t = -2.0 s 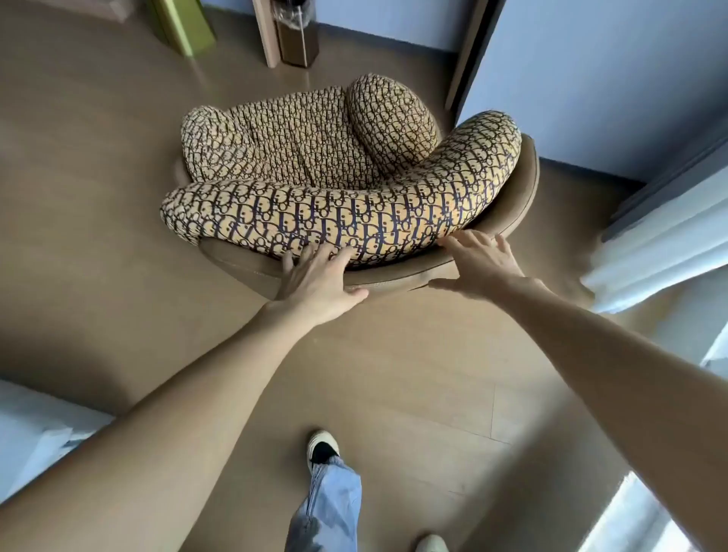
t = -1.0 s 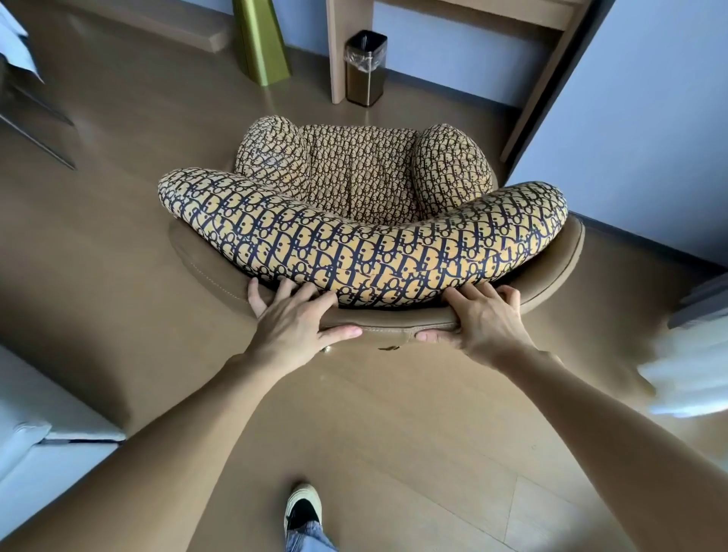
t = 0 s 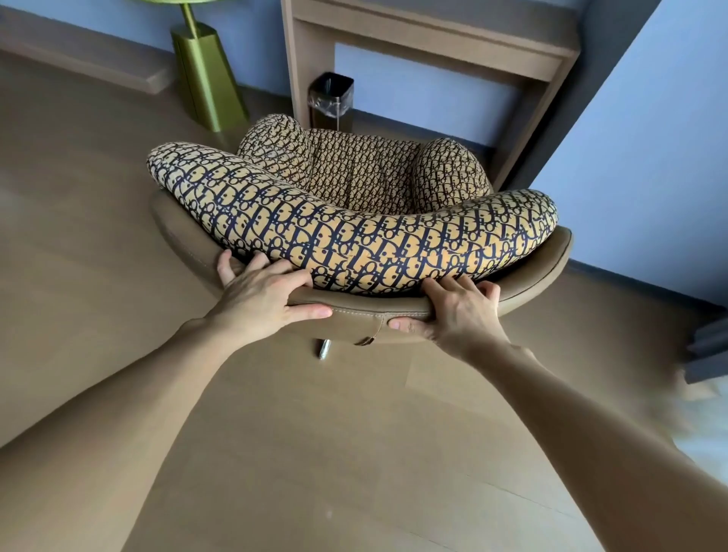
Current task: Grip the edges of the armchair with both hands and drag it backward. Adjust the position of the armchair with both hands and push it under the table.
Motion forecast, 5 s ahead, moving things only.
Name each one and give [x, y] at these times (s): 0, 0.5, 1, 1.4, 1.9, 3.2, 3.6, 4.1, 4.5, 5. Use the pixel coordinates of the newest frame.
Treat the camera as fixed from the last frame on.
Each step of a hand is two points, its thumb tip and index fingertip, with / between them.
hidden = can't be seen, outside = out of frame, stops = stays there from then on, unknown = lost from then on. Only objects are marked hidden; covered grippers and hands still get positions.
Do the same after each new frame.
patterned armchair with brown leather shell: [358, 233] [361, 197] [365, 189] [375, 204] [375, 204] [375, 204] [375, 204] [375, 204] [372, 198] [365, 196]
left hand: [329, 309]/[309, 289] [311, 215]/[299, 210] [300, 195]/[293, 194] [257, 183]/[280, 153] outside outside [217, 39]/[243, 32] [241, 111]/[259, 105] [254, 134]/[270, 120] [254, 129]/[266, 118]
right hand: [393, 322]/[428, 301] [360, 232]/[398, 227] [349, 212]/[387, 213] [306, 150]/[326, 125] outside [202, 43]/[235, 47] [216, 79]/[240, 84] [237, 134]/[257, 133] [249, 140]/[258, 133] [251, 138]/[260, 133]

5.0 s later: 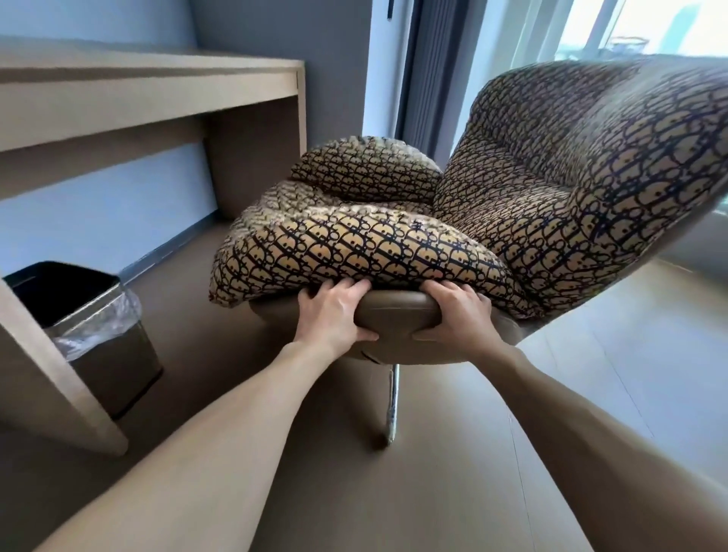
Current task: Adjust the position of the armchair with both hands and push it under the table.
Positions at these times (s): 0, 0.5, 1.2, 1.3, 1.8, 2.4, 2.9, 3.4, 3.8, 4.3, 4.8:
patterned armchair with brown leather shell: [444, 233] [433, 240] [422, 221] [423, 218] [414, 222] stops
left hand: [378, 335]/[368, 293] [353, 342]/[346, 306] [306, 291]/[301, 256] [305, 291]/[301, 257] [296, 238]/[279, 157] outside outside outside outside outside/[706, 4] [726, 78]/[699, 69]
right hand: [411, 336]/[420, 299] [392, 341]/[404, 310] [329, 289]/[343, 266] [332, 291]/[345, 266] [347, 268]/[361, 190] outside outside outside outside [671, 77]/[639, 79] [658, 94]/[627, 87]

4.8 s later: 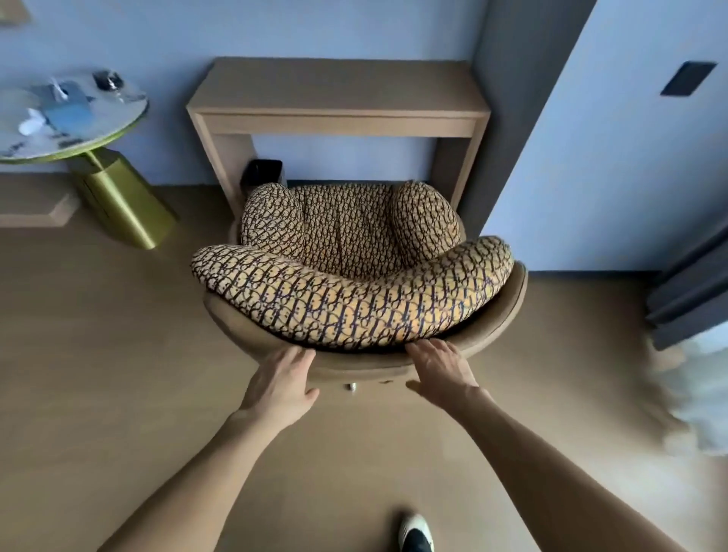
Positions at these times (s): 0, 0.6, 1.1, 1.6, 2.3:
patterned armchair with brown leather shell: [358, 285] [353, 291] [355, 290] [347, 266] [346, 241]
left hand: [320, 385]/[313, 348] [337, 375]/[309, 354] [334, 364]/[300, 356] [332, 329]/[303, 318] [333, 284]/[311, 276]
right hand: [405, 382]/[410, 347] [394, 377]/[412, 356] [393, 364]/[413, 347] [389, 331]/[408, 314] [386, 286]/[402, 276]

